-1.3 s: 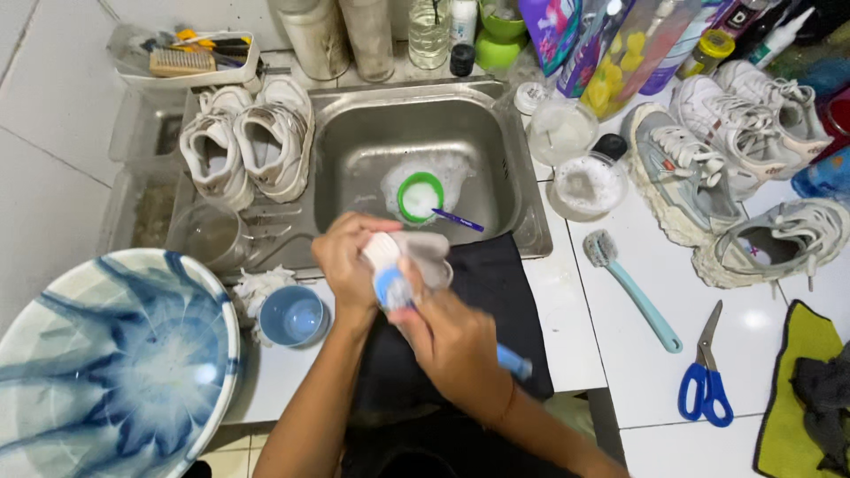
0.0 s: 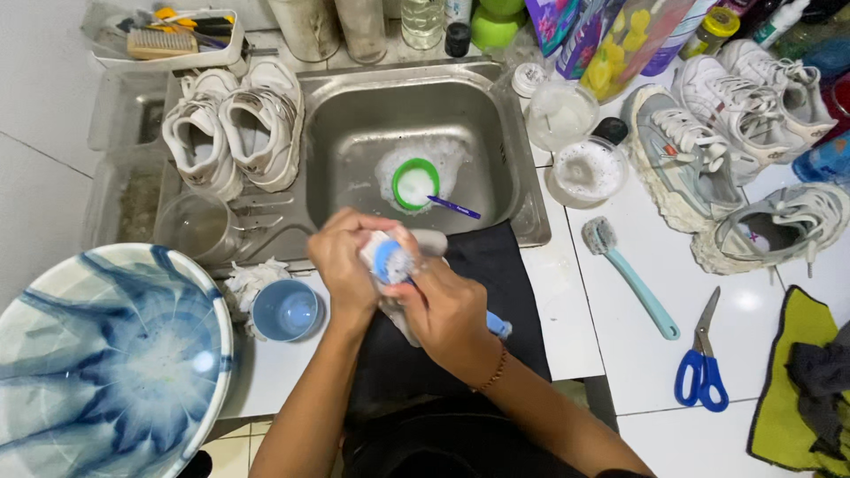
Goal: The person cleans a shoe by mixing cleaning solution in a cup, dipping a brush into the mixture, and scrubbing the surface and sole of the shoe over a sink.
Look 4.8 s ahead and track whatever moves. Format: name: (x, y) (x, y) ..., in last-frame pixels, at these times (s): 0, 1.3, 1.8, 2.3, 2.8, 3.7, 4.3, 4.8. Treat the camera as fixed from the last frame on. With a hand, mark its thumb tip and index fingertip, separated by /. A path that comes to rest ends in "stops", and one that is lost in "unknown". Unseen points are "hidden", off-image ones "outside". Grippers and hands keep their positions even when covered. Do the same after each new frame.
small beige shoe with white sole: (405, 272) (396, 245) (394, 251) (396, 251) (395, 256) (421, 327) (417, 304) (413, 310)
blue long-handled scrub brush: (444, 295) (459, 315) (453, 301) (439, 293) (530, 263) (440, 201) (441, 152) (420, 187)
left hand: (356, 234)/(388, 229) (341, 217)/(372, 205) (347, 224)/(378, 214) (347, 210)/(374, 220) (336, 210)/(352, 201) (429, 308)/(402, 230) (414, 306)/(388, 237) (422, 297)/(372, 221)
right hand: (393, 294)/(400, 247) (411, 308)/(418, 268) (397, 293)/(407, 245) (387, 291)/(395, 242) (517, 253)/(495, 269) (373, 248)/(414, 249) (368, 227)/(406, 223) (367, 243)/(398, 240)

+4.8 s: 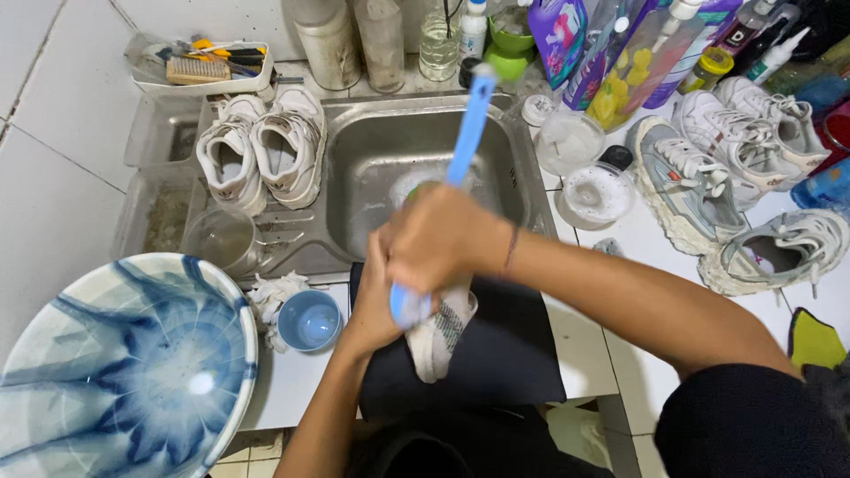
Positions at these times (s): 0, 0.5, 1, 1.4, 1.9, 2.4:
blue long-handled scrub brush: (449, 197) (442, 211) (446, 165) (438, 218) (462, 171) (468, 163)
left hand: (444, 304)/(399, 231) (440, 312)/(405, 246) (448, 332)/(412, 259) (450, 340)/(425, 280) (438, 327)/(396, 251) (347, 274)/(395, 249)
right hand: (399, 248)/(426, 246) (392, 273)/(413, 263) (394, 235)/(428, 234) (388, 274)/(428, 272) (400, 232)/(425, 228) (407, 223)/(426, 216)

